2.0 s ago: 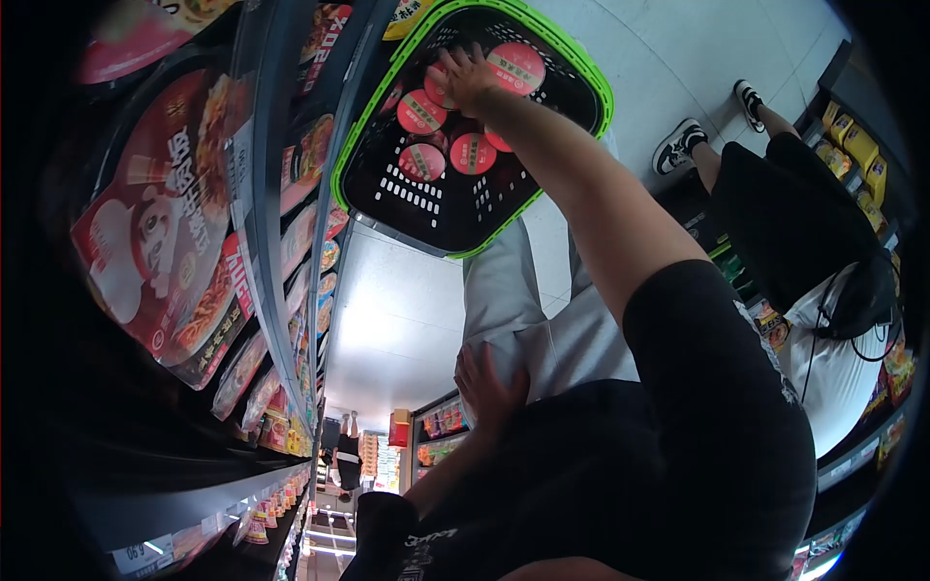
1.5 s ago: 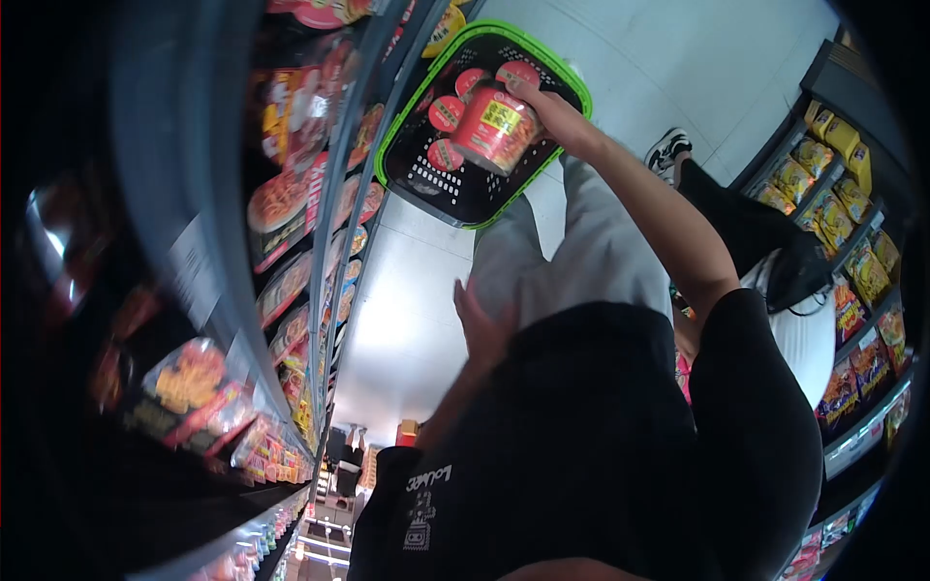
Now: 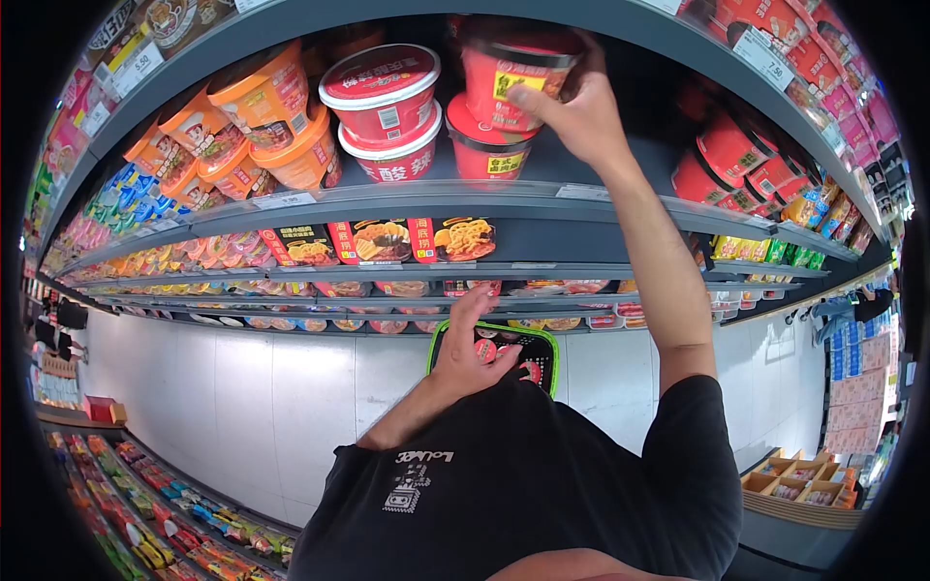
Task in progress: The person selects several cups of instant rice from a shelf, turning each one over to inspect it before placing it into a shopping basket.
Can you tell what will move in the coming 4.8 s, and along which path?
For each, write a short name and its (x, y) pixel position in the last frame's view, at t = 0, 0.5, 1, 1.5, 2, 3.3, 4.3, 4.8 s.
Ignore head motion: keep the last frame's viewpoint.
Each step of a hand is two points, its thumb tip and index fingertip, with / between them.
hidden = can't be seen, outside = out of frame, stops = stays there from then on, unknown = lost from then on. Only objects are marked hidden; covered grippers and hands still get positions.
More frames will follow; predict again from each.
red instant rice cup with yellow label: (517, 76) (501, 87) stops
red instant rice cup with yellow label: (530, 373) (530, 373) (530, 373) (530, 373) hidden (576, 381) (650, 157) (582, 141)
left hand: (516, 347)/(489, 295) (513, 359)/(489, 300) (510, 367)/(501, 312) (443, 420)/(447, 392) (408, 446)/(397, 422) (531, 398)/(524, 347) (536, 376)/(517, 319) (497, 353)/(462, 299)
right hand: (509, 97)/(558, 32) (499, 115)/(569, 30) (572, 321)/(611, 289) (554, 467)/(572, 473) (548, 405)/(563, 400) (601, 377)/(583, 366) (640, 190)/(698, 137) (577, 174)/(616, 101)

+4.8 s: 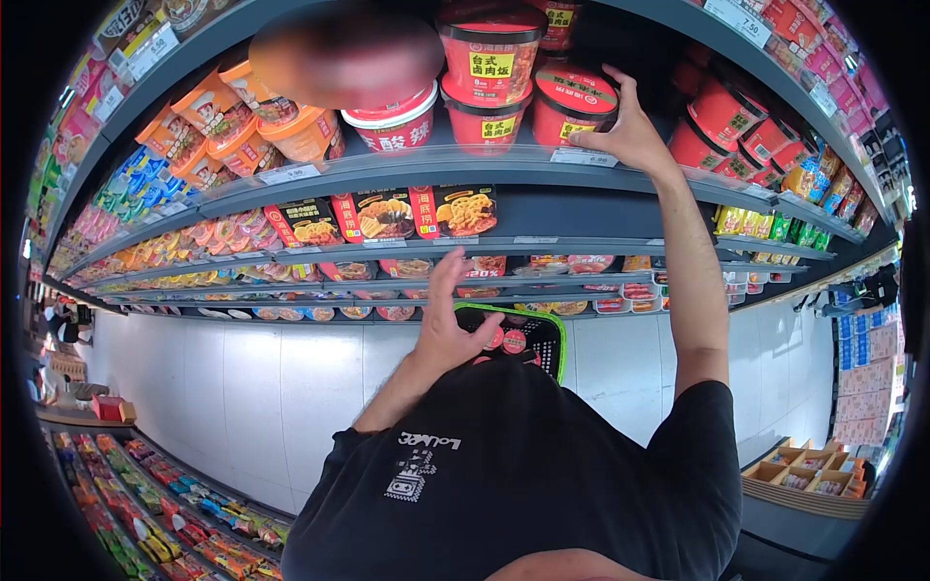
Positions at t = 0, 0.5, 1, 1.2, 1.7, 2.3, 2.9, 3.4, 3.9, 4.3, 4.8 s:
red instant rice cup with yellow label: (516, 368) (516, 368) (516, 368) (516, 368) (516, 368) (517, 363) (581, 348) (589, 291) (625, 74) (593, 70) hidden
left hand: (497, 316)/(460, 258) (508, 318)/(478, 258) (514, 321)/(488, 261) (502, 328)/(483, 277) (391, 429)/(387, 415) (351, 433)/(341, 430) (566, 362)/(549, 313) (574, 328)/(556, 260) (536, 342)/(518, 264) (503, 341)/(483, 274) (495, 348)/(482, 293)
right hand: (569, 138)/(605, 70) (575, 145)/(610, 67) (592, 148)/(651, 79) (623, 236)/(666, 217) (533, 387)/(547, 369) (507, 371)/(517, 359) (602, 329)/(591, 342) (586, 336)/(628, 257) (615, 96)/(682, 51) (585, 88)/(655, 40) (612, 275)/(659, 263)

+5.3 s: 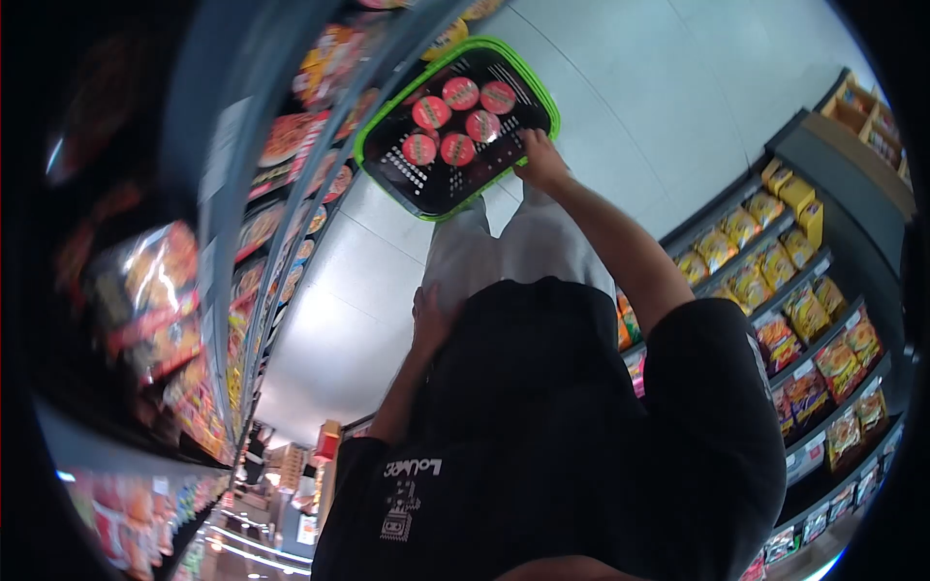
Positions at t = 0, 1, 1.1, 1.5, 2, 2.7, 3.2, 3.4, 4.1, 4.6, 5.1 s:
red instant rice cup with pink label: (482, 126) (483, 121) (491, 123) (505, 118) (470, 282) (357, 543) (309, 535) (361, 106) hidden hidden hidden
left hand: (461, 306)/(433, 284) (456, 299)/(437, 283) (456, 299)/(437, 283) (443, 281)/(414, 265) (513, 388)/(391, 219) (412, 543)/(210, 571) (362, 498)/outside (370, 438)/(221, 491) (488, 351)/(371, 370) (476, 362)/(359, 382) (498, 244)/(469, 230)
right hand: (515, 167)/(521, 136) (466, 130)/(501, 126) (472, 124)/(509, 130) (535, 96)/(513, 99) (608, 176)/(474, 87) (450, 529)/(274, 450) (373, 561)/(198, 439) unknown

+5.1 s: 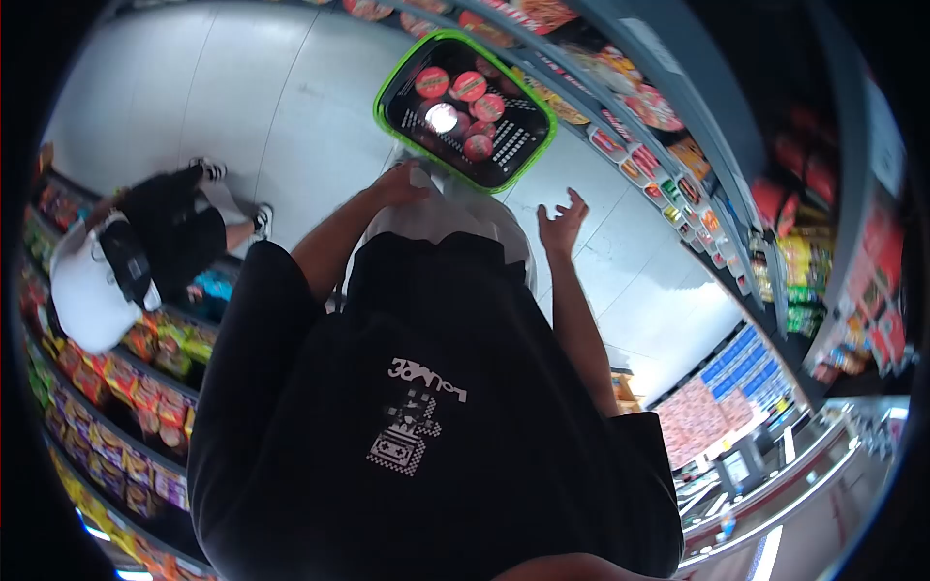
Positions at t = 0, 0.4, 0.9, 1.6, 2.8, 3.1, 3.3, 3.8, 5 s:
red instant rice cup with pink label: (478, 147) (478, 147) (471, 138) (508, 208) (718, 304) (795, 254) (803, 244) (803, 233) hidden
left hand: (429, 194)/(414, 161) (434, 235)/(413, 198) (429, 233)/(406, 194) (451, 203)/(505, 142) (689, 318)/(752, 321) (642, 303)/(714, 269) (619, 300)/(675, 251) (584, 287)/(626, 240) (352, 252)/(350, 249)
right hand: (540, 209)/(569, 190) (486, 163)/(499, 144) (458, 147)/(490, 138) (514, 244)/(560, 213) (702, 325)/(746, 266) (789, 255)/(802, 273) (802, 240)/(819, 260) (796, 233)/(818, 255) (446, 135)/(462, 121)

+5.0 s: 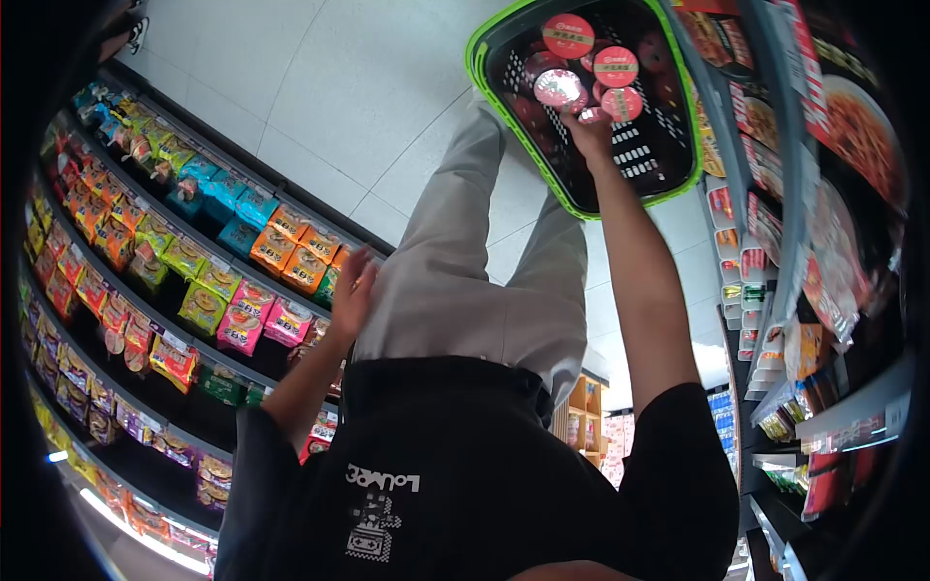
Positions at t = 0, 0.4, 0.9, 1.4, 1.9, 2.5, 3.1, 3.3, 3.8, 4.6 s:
red instant rice cup with yellow label: (558, 89) (561, 89) (579, 108) (642, 191) outside outside outside outside hidden hidden
left hand: (370, 265)/(367, 250) (403, 393)/(402, 391) (412, 399)/(410, 394) (395, 400)/(388, 385) (367, 388)/(358, 366) outside outside outside outside outside
right hand: (560, 119)/(587, 107) (533, 83)/(587, 93) (548, 104)/(608, 109) (624, 205)/(668, 189) (681, 576)/(772, 575) outside outside outside unknown

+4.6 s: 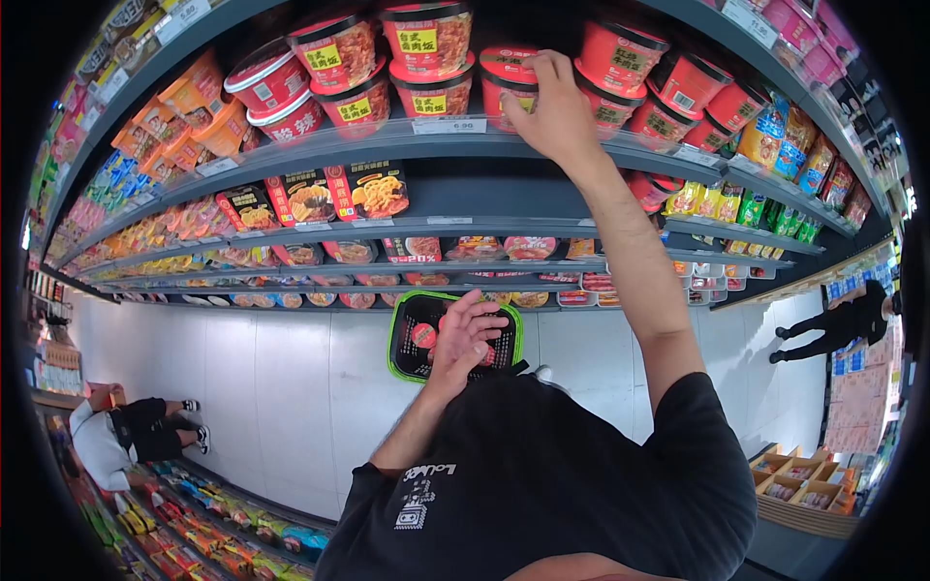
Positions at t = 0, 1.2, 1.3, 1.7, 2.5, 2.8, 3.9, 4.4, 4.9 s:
red instant rice cup with yellow label: (423, 336) (423, 336) (423, 336) (419, 338) (446, 332) (492, 323) (536, 316) (574, 104) (538, 37)
left hand: (483, 343)/(476, 291) (455, 427)/(436, 415) (453, 423)/(433, 414) (442, 420)/(429, 412) (407, 325)/(435, 321) (450, 308)/(501, 311) (504, 322)/(536, 290) (486, 343)/(472, 260) (446, 373)/(439, 291)
right hand: (508, 99)/(529, 66) (452, 348)/(451, 332) (440, 348)/(432, 328) (417, 345)/(416, 328) (451, 296)/(445, 312) (518, 288)/(491, 294) (577, 323)/(567, 266) (553, 144)/(649, 87) (512, 35)/(589, 15)

